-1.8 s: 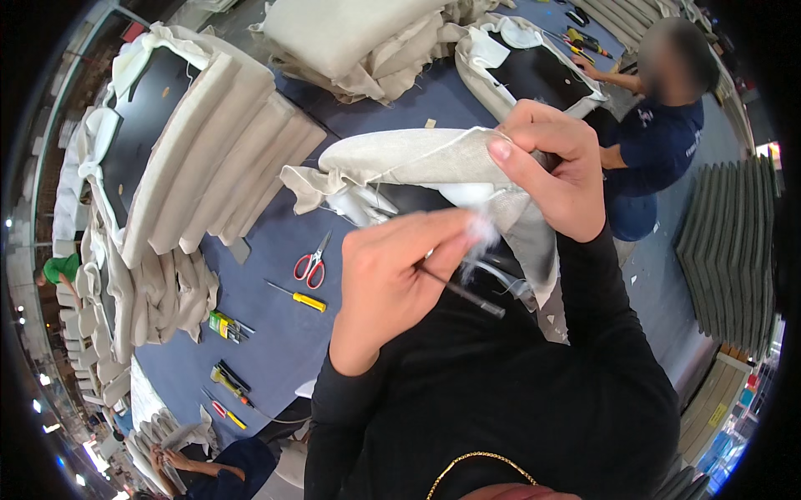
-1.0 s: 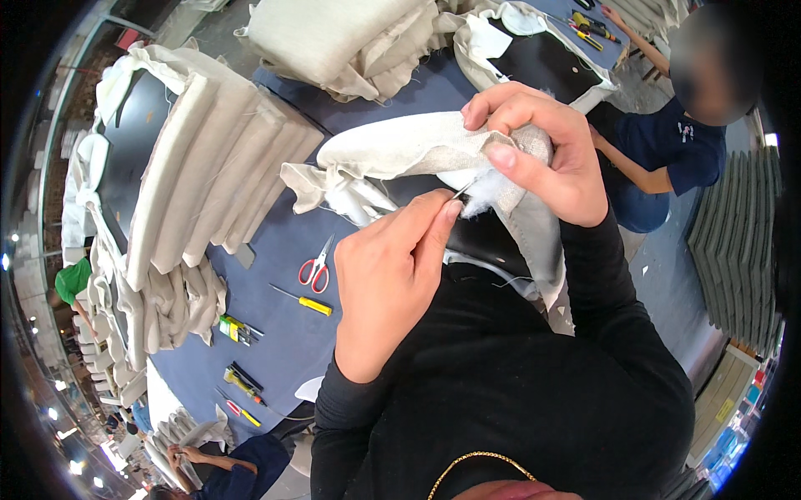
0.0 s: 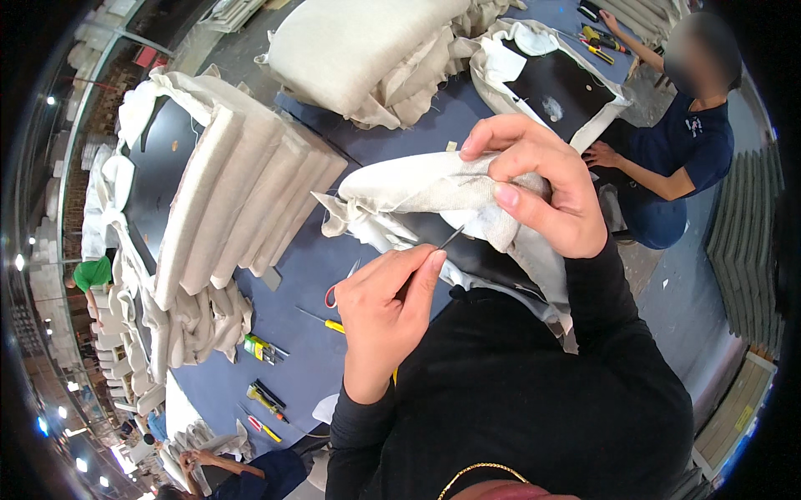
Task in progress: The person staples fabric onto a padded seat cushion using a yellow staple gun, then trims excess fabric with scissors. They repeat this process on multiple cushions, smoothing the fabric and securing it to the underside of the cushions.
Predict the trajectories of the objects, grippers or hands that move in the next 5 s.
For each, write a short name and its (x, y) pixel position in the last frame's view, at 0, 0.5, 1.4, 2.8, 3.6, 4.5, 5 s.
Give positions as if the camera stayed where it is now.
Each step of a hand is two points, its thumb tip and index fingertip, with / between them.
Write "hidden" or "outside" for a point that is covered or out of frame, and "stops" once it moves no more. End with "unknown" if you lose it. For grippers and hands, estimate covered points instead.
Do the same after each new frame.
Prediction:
beige fabric seat cushion with black underside: (444, 210) (442, 214) (424, 267) (413, 290) (403, 284) (396, 281) (396, 285)
thin dark metal tucking needle: (451, 237) (443, 248) hidden hidden (400, 335) hidden hidden
left hand: (437, 253)/(430, 254) (428, 264)/(420, 264) (415, 316)/(410, 317) (427, 348)/(414, 352) (401, 338)/(395, 336) (396, 336)/(393, 331) (399, 350)/(393, 341)
right hand: (502, 198)/(494, 187) (494, 241)/(489, 210) (489, 340)/(466, 270) (473, 359)/(485, 285) (481, 341)/(468, 310) (456, 346)/(446, 258) (454, 349)/(451, 263)

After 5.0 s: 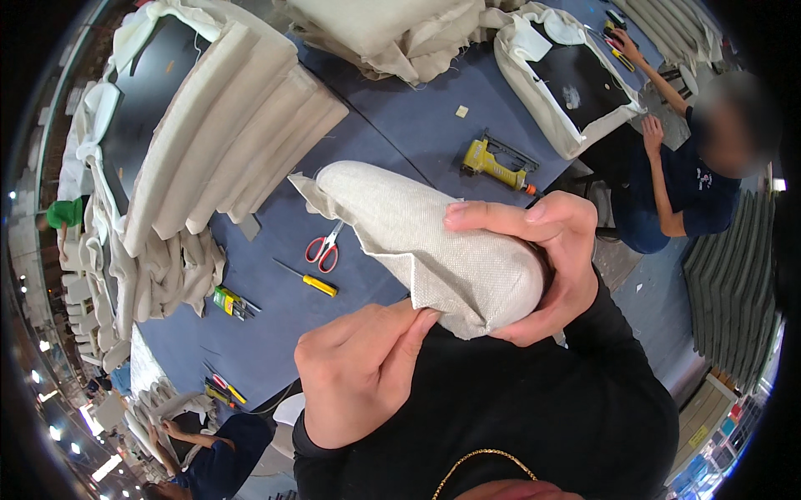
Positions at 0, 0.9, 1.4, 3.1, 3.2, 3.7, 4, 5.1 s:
beige fabric seat cushion with black underside: (432, 240) (437, 231) (445, 252) (405, 290) (402, 277) (367, 212) stops
thin dark metal tucking needle: hidden (426, 364) (344, 213) hidden hidden hidden (472, 210) (444, 93)
left hand: (425, 316)/(420, 305) (402, 357)/(394, 352) (332, 217)/(336, 226) (280, 338)/(267, 319) (277, 332)/(262, 313) (418, 400)/(433, 439) (455, 446)/(507, 493) (397, 175)/(411, 166)
right hand: (479, 320)/(516, 222) (522, 299)/(517, 267) (512, 317)/(497, 238) (472, 159)/(448, 154) (468, 144)/(443, 139) (515, 172)/(490, 177) (524, 204)/(498, 207) (479, 120)/(466, 128)

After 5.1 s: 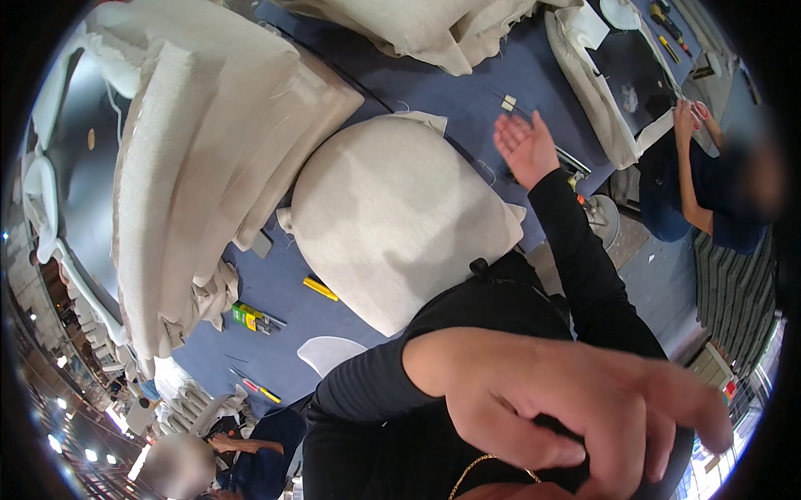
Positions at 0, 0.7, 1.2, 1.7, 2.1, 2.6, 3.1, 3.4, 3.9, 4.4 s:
beige fabric seat cushion with black underside: (398, 219) (398, 219) (398, 219) (398, 219) (398, 219) (400, 223) (436, 262) (423, 287) (388, 338) (387, 280)
yellow-handled screwdriver: (320, 289) (323, 274) (317, 289) (486, 184) (468, 91) (483, 107) stops
thin dark metal tucking needle: (513, 106) (511, 141) (508, 168) stops
left hand: (560, 462)/(582, 492) (332, 276)/(320, 267) (318, 285)/(300, 272) (419, 260)/(383, 229) (415, 268)/(382, 241) (383, 279)/(330, 277) (355, 260)/(379, 245) (371, 254)/(417, 235) (323, 388)/(284, 345) (347, 362)/(281, 348)
right hand: (529, 116)/(508, 118) (531, 246)/(525, 237) (467, 302)/(464, 282) (469, 197)/(464, 175) (498, 106)/(487, 99) (489, 168)/(477, 182) (493, 360)/(492, 276) (408, 377)/(437, 308) (353, 389)/(359, 382) (372, 338)/(362, 326)

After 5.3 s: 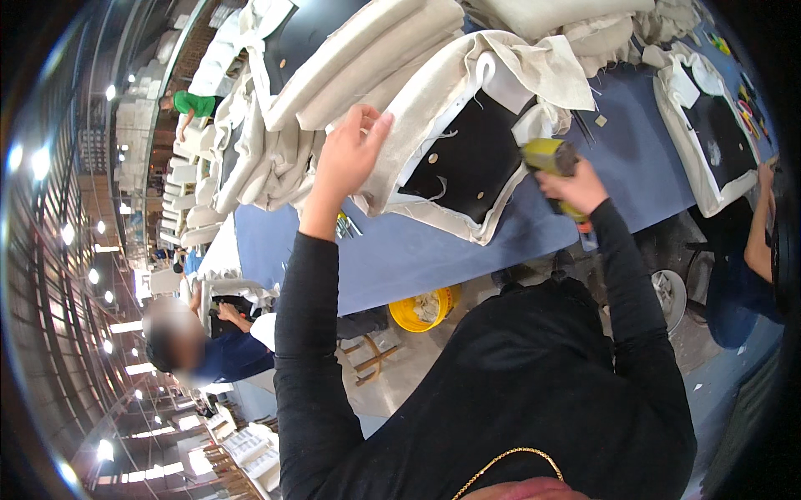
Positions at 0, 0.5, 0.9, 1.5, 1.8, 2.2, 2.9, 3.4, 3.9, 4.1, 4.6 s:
beige fabric seat cushion with black underside: (457, 144) (470, 126) (468, 123) (477, 119) (469, 123) (469, 120) (470, 120) (461, 137) stops
yellow staple gun: (556, 169) (455, 171) (472, 152) (462, 146) (466, 166) (455, 160) (451, 150) (595, 199) (572, 197) stops
left hand: (396, 120)/(377, 109) (398, 106)/(394, 88) (418, 131)/(412, 83) (423, 144)/(422, 84) (388, 103)/(397, 115) (411, 130)/(407, 89) (420, 154)/(412, 86) (397, 158)/(379, 110) (371, 140)/(383, 121) (373, 146)/(387, 128) (398, 168)/(379, 132)
right hand: (544, 178)/(547, 156) (440, 188)/(441, 147) (453, 169)/(456, 139) (454, 166)/(451, 132) (455, 188)/(452, 148) (449, 185)/(448, 146) (448, 173)/(446, 136) (572, 204)/(572, 174) (393, 174)/(388, 173) (400, 177)/(399, 183) (407, 182)/(403, 183)

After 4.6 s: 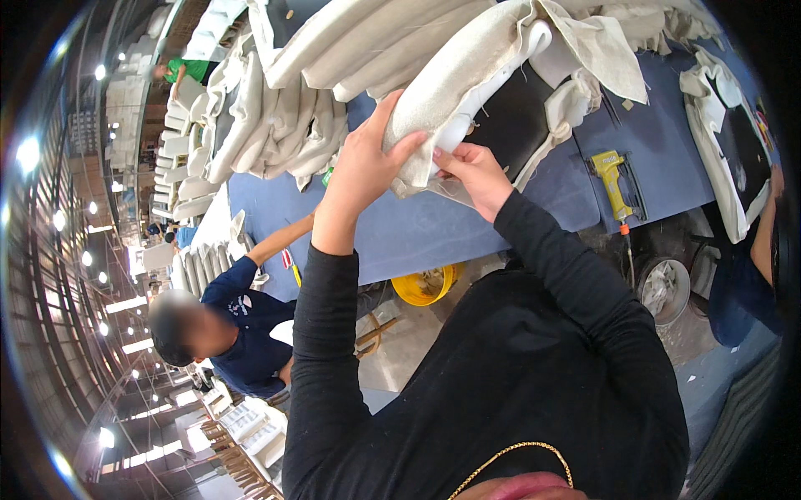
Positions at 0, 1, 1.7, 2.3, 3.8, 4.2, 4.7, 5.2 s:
beige fabric seat cushion with black underside: (494, 102) (476, 97) (481, 103) (490, 99) (485, 104) (517, 98) (497, 85) (481, 85)
yellow staple gun: (616, 184) (510, 134) (488, 138) (507, 120) (654, 256) (649, 237) (582, 227) (547, 198)
left hand: (426, 138)/(402, 96) (392, 61)/(395, 75) (422, 71)/(416, 50) (438, 102)/(441, 51) (400, 118)/(360, 89) (415, 75)/(407, 70) (369, 58)/(355, 59) (525, 204)/(512, 176)
right hand: (432, 154)/(425, 155) (490, 157)/(491, 137) (477, 157)/(475, 118) (485, 143)/(485, 105) (646, 264)/(657, 248) (639, 248)/(650, 234) (579, 238)/(582, 211) (573, 197)/(577, 167)

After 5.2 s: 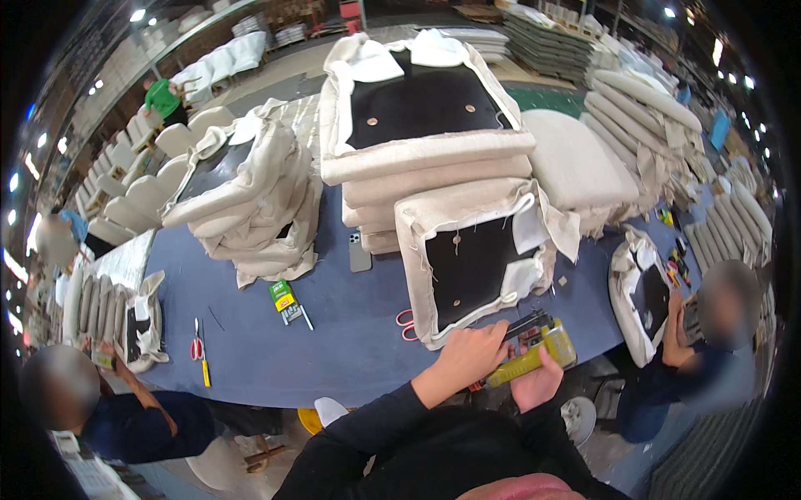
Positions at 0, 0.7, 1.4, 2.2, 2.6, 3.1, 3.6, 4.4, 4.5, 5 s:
yellow staple gun: (531, 350) (582, 380) (589, 345) (584, 371) (584, 373) (559, 344) (576, 330) (577, 326) (566, 322) (568, 373)
strip of metal staples: (307, 317) (307, 317) (307, 317) (307, 317) (316, 311) (550, 331) (579, 327) (598, 309) hidden hidden
left hand: (507, 355)/(497, 334) (524, 403)/(538, 365) (571, 373)/(571, 351) (337, 343)/(335, 347) (330, 318)/(327, 325) (544, 345)/(541, 339) (567, 345)/(562, 328) (548, 355)/(540, 332) (554, 344)/(549, 314) (425, 225)/(406, 211)
right hand: (543, 349)/(544, 329) (601, 386)/(599, 360) (600, 339)/(580, 340) (603, 357)/(593, 354) (597, 361)/(589, 358) (582, 340)/(552, 338) (594, 322)/(563, 326) (605, 318)/(576, 315) (581, 325)/(555, 309) (562, 361)/(561, 364)

